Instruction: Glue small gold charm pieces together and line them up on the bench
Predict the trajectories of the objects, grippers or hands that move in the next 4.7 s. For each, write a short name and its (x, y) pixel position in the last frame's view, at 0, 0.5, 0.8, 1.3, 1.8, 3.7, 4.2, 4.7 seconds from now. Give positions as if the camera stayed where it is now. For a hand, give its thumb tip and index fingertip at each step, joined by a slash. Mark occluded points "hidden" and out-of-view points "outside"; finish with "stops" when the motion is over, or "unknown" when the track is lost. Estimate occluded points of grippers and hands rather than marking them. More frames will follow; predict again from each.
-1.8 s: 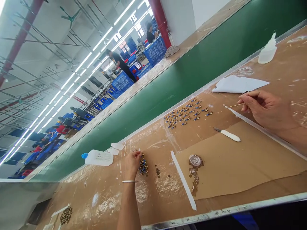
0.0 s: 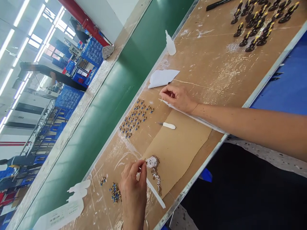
white-handled craft knife: (167, 125) (167, 125) (167, 125) (167, 125) (167, 125) (167, 125) (167, 121) (164, 185)
small gold and blue charm: (145, 161) (146, 160) (134, 174) (135, 195) (136, 192) outside outside outside
left hand: (145, 164)/(146, 164) (145, 164)/(146, 164) (133, 180)/(132, 180) (135, 199)/(134, 199) (136, 197)/(136, 196) outside unknown
right hand: (161, 95)/(163, 99) (161, 95)/(163, 100) (163, 95)/(163, 99) (161, 98)/(160, 102) (160, 103)/(158, 104) unknown

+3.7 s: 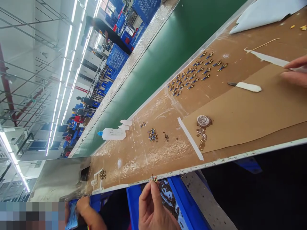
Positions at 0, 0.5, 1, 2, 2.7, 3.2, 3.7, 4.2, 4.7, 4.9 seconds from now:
white-handled craft knife: (246, 86) (247, 75) (225, 131) (180, 172) (182, 172) (265, 94) (266, 67) (268, 65) stops
small gold and blue charm: (155, 180) (156, 175) (157, 169) (159, 171) (160, 171) (165, 151) (176, 137) (177, 135) stops

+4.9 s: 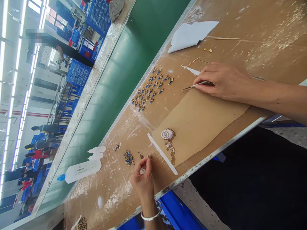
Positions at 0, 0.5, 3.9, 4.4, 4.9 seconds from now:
small gold and blue charm: (150, 157) (150, 156) (204, 212) (213, 226) (193, 206)
right hand: (196, 84)/(192, 90) (196, 85)/(190, 90) (211, 205)/(200, 208) (216, 215)/(205, 219) (188, 194)/(183, 195)

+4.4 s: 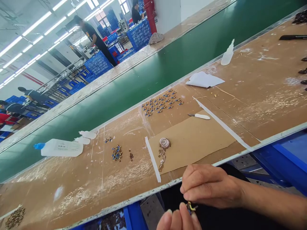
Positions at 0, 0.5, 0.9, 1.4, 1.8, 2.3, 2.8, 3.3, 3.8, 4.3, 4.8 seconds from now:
small gold and blue charm: (190, 207) (176, 196) (167, 190) (168, 193) (167, 191) (167, 189) (167, 190) (160, 183) (157, 184) (155, 187) (154, 184)
right hand: (195, 201)/(186, 200) (176, 183)/(171, 184) (173, 189)/(168, 190) (175, 190)/(171, 192) (173, 188)/(170, 192) (172, 189)/(170, 192) (175, 188)/(170, 192) (166, 182)/(159, 182) (169, 186)/(161, 185) (166, 193)/(158, 192) (163, 190)/(158, 188)

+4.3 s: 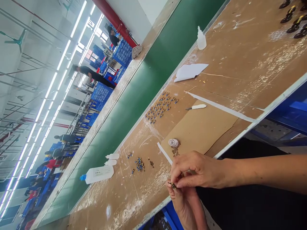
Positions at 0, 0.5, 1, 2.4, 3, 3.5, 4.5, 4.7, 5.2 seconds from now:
small gold and blue charm: (173, 185) (172, 183) (174, 183) (183, 179) (188, 181) (170, 161) hidden hidden hidden
left hand: (171, 186)/(176, 176) (168, 185)/(174, 174) (176, 182)/(174, 182) (184, 187)/(181, 183) (187, 187)/(190, 186) (162, 158)/(160, 156) (153, 117)/(155, 119) (144, 146)/(146, 147) (149, 172)/(151, 170)
right hand: (178, 188)/(172, 188) (177, 185)/(173, 185) (177, 185)/(173, 186) (185, 177)/(184, 180) (191, 178)/(188, 181) (183, 141)/(178, 141) (183, 98)/(181, 101) (182, 100)/(181, 102) (182, 103)/(184, 104)

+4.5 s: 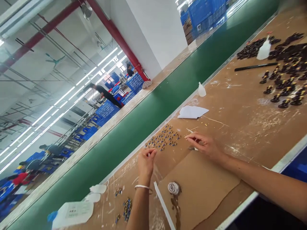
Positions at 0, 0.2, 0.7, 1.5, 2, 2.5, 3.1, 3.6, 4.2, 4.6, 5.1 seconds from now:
small gold and blue charm: (118, 218) (118, 218) (118, 218) (118, 218) (118, 218) (118, 218) (118, 218) (118, 218) (118, 219) (119, 218) (116, 227)
left hand: (156, 151)/(158, 152) (141, 184)/(143, 186) (141, 225)/(143, 222) (141, 207)/(144, 210) (148, 220)/(152, 222) outside outside/(159, 229) outside (118, 224)/(122, 217) (118, 224)/(120, 215) (120, 225)/(118, 226)
right hand: (188, 139)/(186, 140) (187, 141)/(186, 142) (187, 144)/(188, 143) stops

